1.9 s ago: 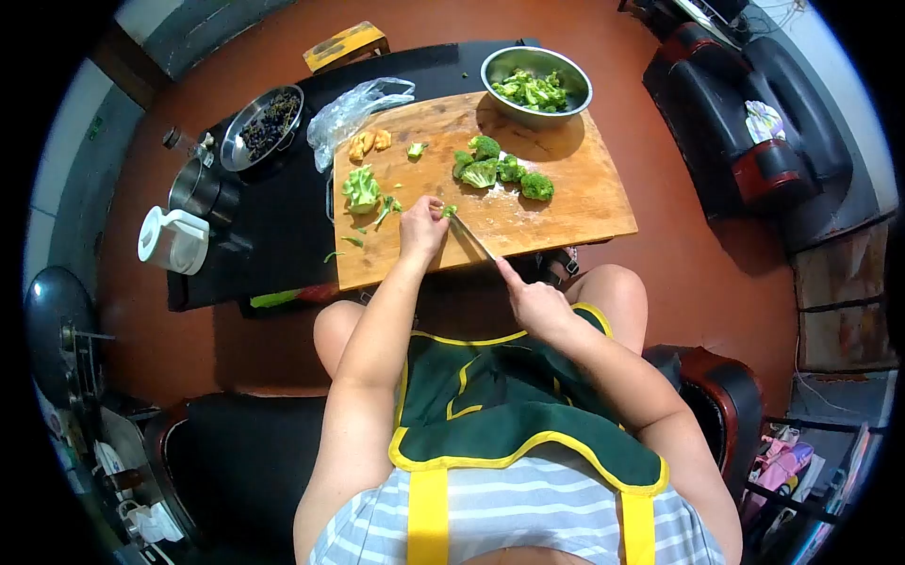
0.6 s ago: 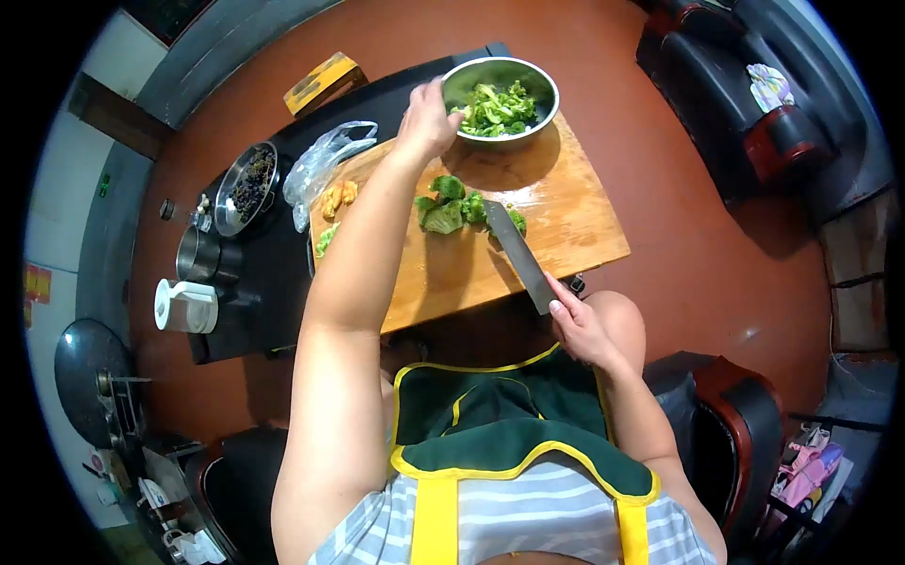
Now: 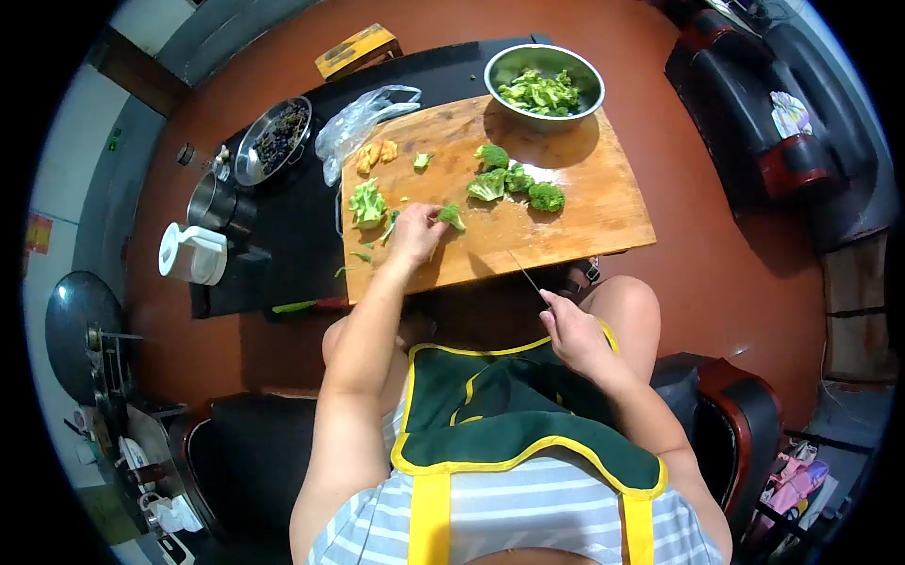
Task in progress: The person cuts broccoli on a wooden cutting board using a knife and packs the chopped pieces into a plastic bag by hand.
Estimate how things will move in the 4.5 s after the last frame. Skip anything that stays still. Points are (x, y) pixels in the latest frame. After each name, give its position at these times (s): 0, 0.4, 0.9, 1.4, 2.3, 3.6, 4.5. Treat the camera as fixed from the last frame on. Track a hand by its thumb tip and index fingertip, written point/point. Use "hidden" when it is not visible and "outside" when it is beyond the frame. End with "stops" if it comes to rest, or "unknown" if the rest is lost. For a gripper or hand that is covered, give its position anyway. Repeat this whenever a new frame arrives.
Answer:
kitchen knife: (532, 281) (492, 269) (483, 267) (495, 255) (481, 266) (556, 238) (505, 264)
broccoli floret: (451, 216) (445, 223) (444, 226) (442, 230) (444, 233) hidden hidden
broccoli floret: (486, 185) (486, 185) (486, 185) (486, 185) (486, 185) (486, 185) (460, 217)
left hand: (446, 225)/(441, 212) (437, 231)/(436, 215) (432, 236)/(431, 224) (437, 237)/(429, 231) (429, 241)/(428, 235) (530, 64)/(489, 46) (460, 230)/(452, 207)
right hand: (546, 315)/(547, 291) (523, 313)/(531, 308) (507, 306)/(520, 305) (524, 295)/(534, 299) (515, 299)/(527, 300) (581, 285)/(577, 303) (535, 310)/(543, 303)

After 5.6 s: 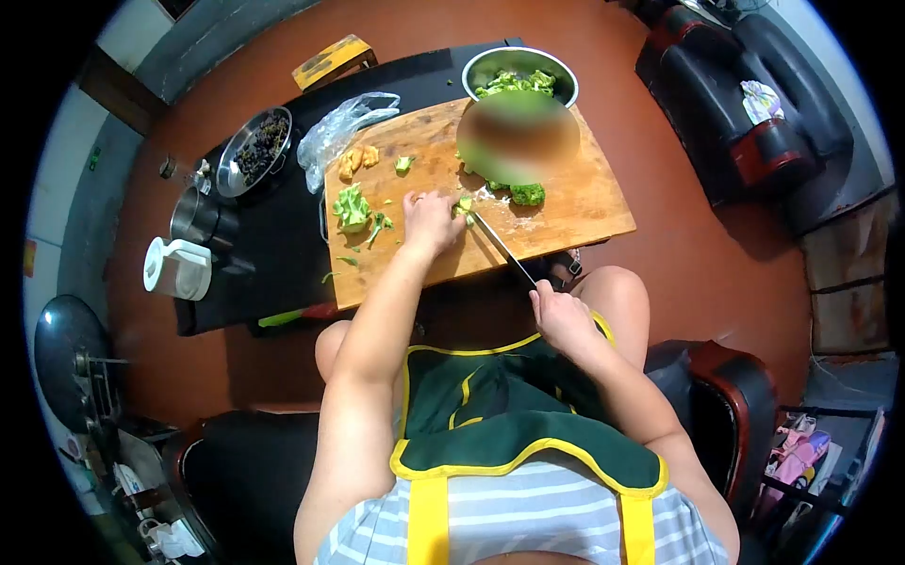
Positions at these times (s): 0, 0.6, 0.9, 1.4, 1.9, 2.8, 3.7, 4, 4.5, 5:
broccoli floret: (462, 209) (460, 209) (462, 209) (457, 217) (454, 219) (456, 219) (458, 217) (451, 224) stops
left hand: (462, 217)/(455, 202) (460, 220)/(451, 210) (459, 220)/(453, 209) (456, 226)/(451, 195) (452, 230)/(445, 208) (452, 228)/(444, 218) (447, 230)/(440, 226) (444, 227)/(437, 222) stops
right hand: (534, 294)/(545, 295) (526, 300)/(531, 294) (521, 295)/(525, 291) (540, 285)/(547, 291) (530, 299)/(538, 298) (531, 291)/(542, 291) (538, 269)/(540, 286) (539, 269)/(542, 287) (545, 283)/(555, 286) (531, 292)/(542, 294)

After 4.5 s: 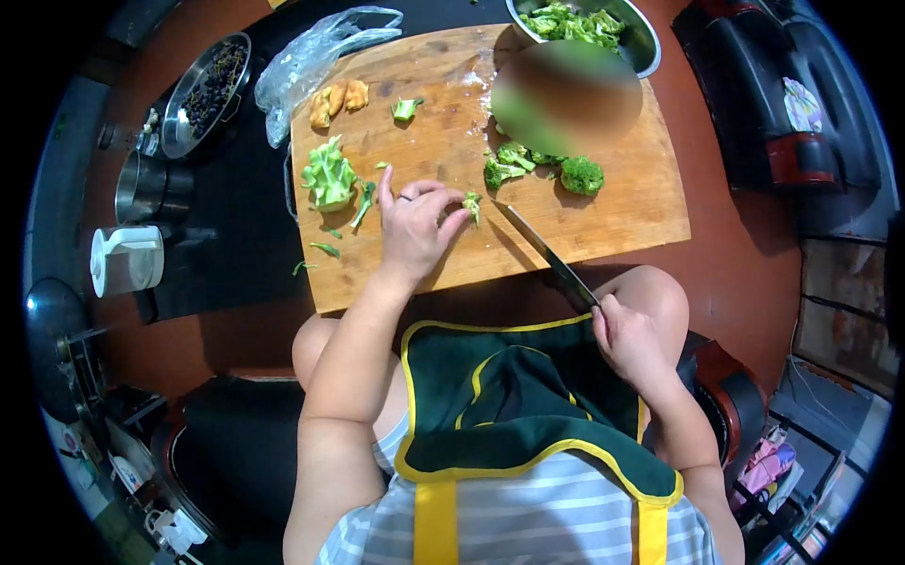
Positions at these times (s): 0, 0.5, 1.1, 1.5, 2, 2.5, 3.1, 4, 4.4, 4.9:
kitchen knife: (552, 258) (536, 264) (541, 261) (548, 255) (587, 245) (597, 254) (563, 276) (565, 270) (560, 261) (576, 253)
broccoli floret: (471, 206) (474, 205) (472, 207) (477, 223) (475, 226) (475, 226) (502, 207) (510, 205) (511, 201) (516, 207)
left hand: (467, 211)/(459, 203) (462, 209)/(460, 203) (457, 217)/(458, 211) (463, 226)/(466, 221) (464, 178)/(456, 174) (506, 185)/(483, 166) (492, 210)/(497, 189) (500, 206)/(496, 194) (503, 203)/(497, 191) (499, 208)/(495, 202)
right hand: (596, 312)/(605, 316) (576, 321)/(588, 323) (579, 321)/(590, 325) (585, 315)/(597, 320) (617, 323)/(622, 326) (621, 328)/(626, 332) (599, 331)/(608, 333) (601, 333)/(609, 332) (608, 328)/(612, 317) (613, 301)/(616, 303)

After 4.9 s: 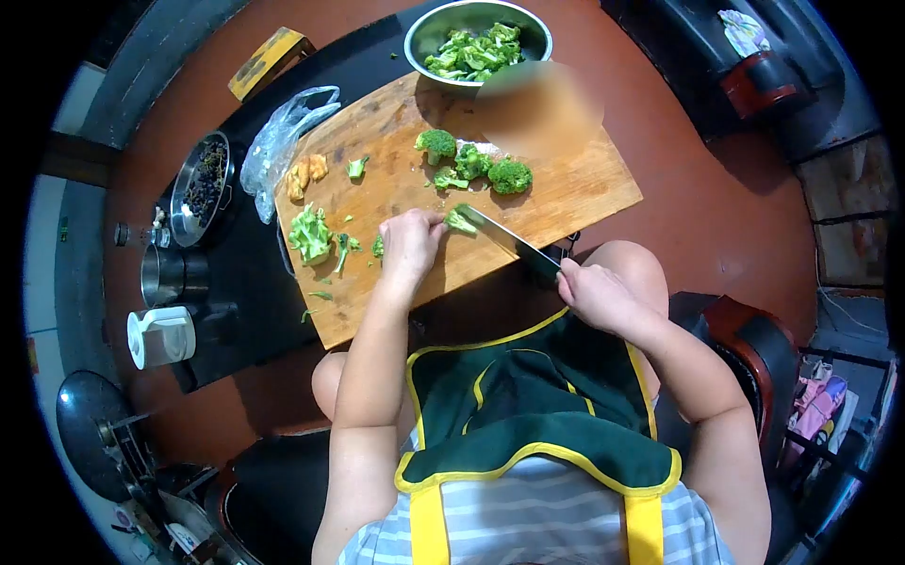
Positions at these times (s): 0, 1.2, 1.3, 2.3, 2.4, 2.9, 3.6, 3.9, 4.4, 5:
kitchen knife: (516, 244) (505, 270) (505, 270) (498, 270) (499, 266) (486, 277) (525, 221) (551, 227) (527, 240) (527, 249)
broccoli floret: (460, 222) (450, 231) (450, 231) (440, 232) (441, 232) (441, 232) (447, 228) (439, 241) (427, 264) (436, 263)
left hand: (444, 226)/(441, 222) (442, 237)/(432, 233) (442, 238)/(432, 234) (425, 242)/(417, 240) (426, 245)/(417, 241) (432, 249)/(425, 242) (449, 249)/(444, 200) (464, 230)/(472, 204) (327, 195)/(323, 181) (428, 272)/(439, 246)
right hand: (562, 277)/(570, 279) (561, 313)/(567, 309) (559, 312)/(565, 310) (543, 313)/(555, 314) (545, 309)/(557, 310) (527, 327)/(537, 328) (570, 282)/(578, 282) (594, 289)/(601, 290) (574, 294)/(582, 295) (571, 305)/(581, 306)

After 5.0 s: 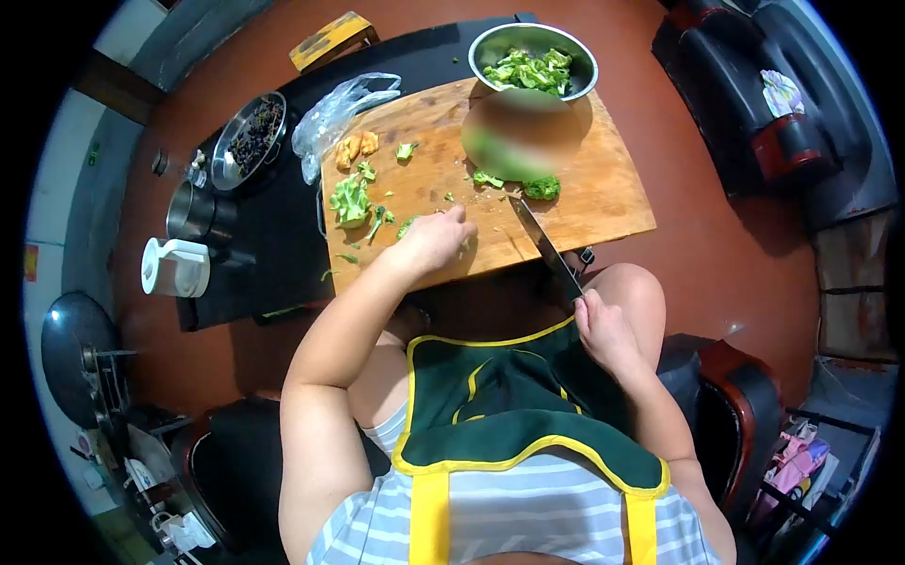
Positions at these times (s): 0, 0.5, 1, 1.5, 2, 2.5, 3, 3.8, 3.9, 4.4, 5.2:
kitchen knife: (546, 247) (555, 244) (558, 248) (552, 253) (529, 268) (518, 263) (514, 245) (531, 264) (528, 266) (530, 253) (547, 249)
broccoli floret: (464, 243) (506, 83) hidden hidden hidden hidden hidden hidden hidden hidden hidden
broccoli floret: (479, 145) (479, 145) (479, 145) (485, 146) (469, 211) (472, 210) (473, 209) (487, 212) (486, 212) hidden hidden
left hand: (453, 253)/(468, 232) (493, 69)/(489, 54) (468, 186)/(473, 176) (474, 158)/(495, 133) (463, 234)/(456, 206) (470, 226)/(462, 204) (458, 227)/(456, 204) (470, 217)/(470, 213) (470, 217)/(470, 214) (460, 223)/(465, 207) (462, 222)/(494, 186)
right hand: (577, 303)/(586, 307) (583, 298)/(589, 303) (587, 300)/(594, 305) (581, 307)/(588, 312) (564, 319)/(574, 319) (549, 315)/(556, 311) (546, 287)/(550, 285) (562, 313)/(570, 313) (561, 312)/(569, 311) (565, 293)/(574, 296) (574, 289)/(579, 293)

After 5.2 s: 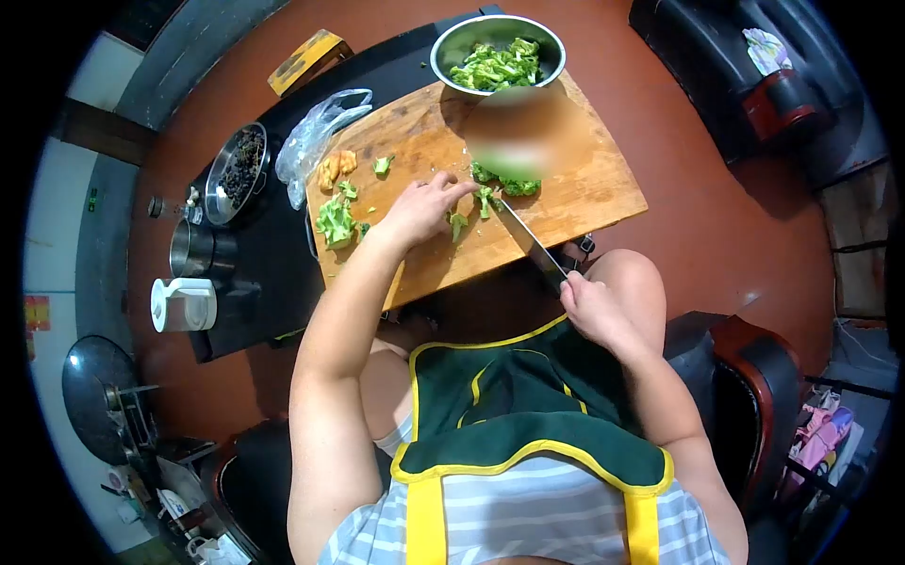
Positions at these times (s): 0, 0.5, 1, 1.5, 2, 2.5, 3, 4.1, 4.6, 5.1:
kitchen knife: (532, 246) (524, 247) (523, 231) (465, 212) (501, 221) (494, 234) (490, 276) (488, 264) (485, 277) (515, 264)
broccoli floret: hidden hidden (407, 220) (407, 220) (407, 220) (424, 205) (426, 232) (426, 236) (428, 235) (434, 220)
left hand: (443, 230)/(470, 189) (443, 223)/(460, 205) (452, 226)/(465, 208) (451, 240)/(455, 221) (485, 79)/(471, 54) (426, 218)/(418, 189) (430, 245)/(419, 222) (421, 247)/(412, 232) (425, 239)/(413, 223) (458, 235)/(461, 220)
right hand: (564, 285)/(570, 288) (560, 289)/(569, 290) (553, 286)/(557, 283) (492, 250)/(500, 252) (531, 264)/(540, 266) (532, 287)/(541, 285) (537, 320)/(547, 317) (517, 284)/(527, 290) (519, 320)/(532, 321) (548, 318)/(560, 317)

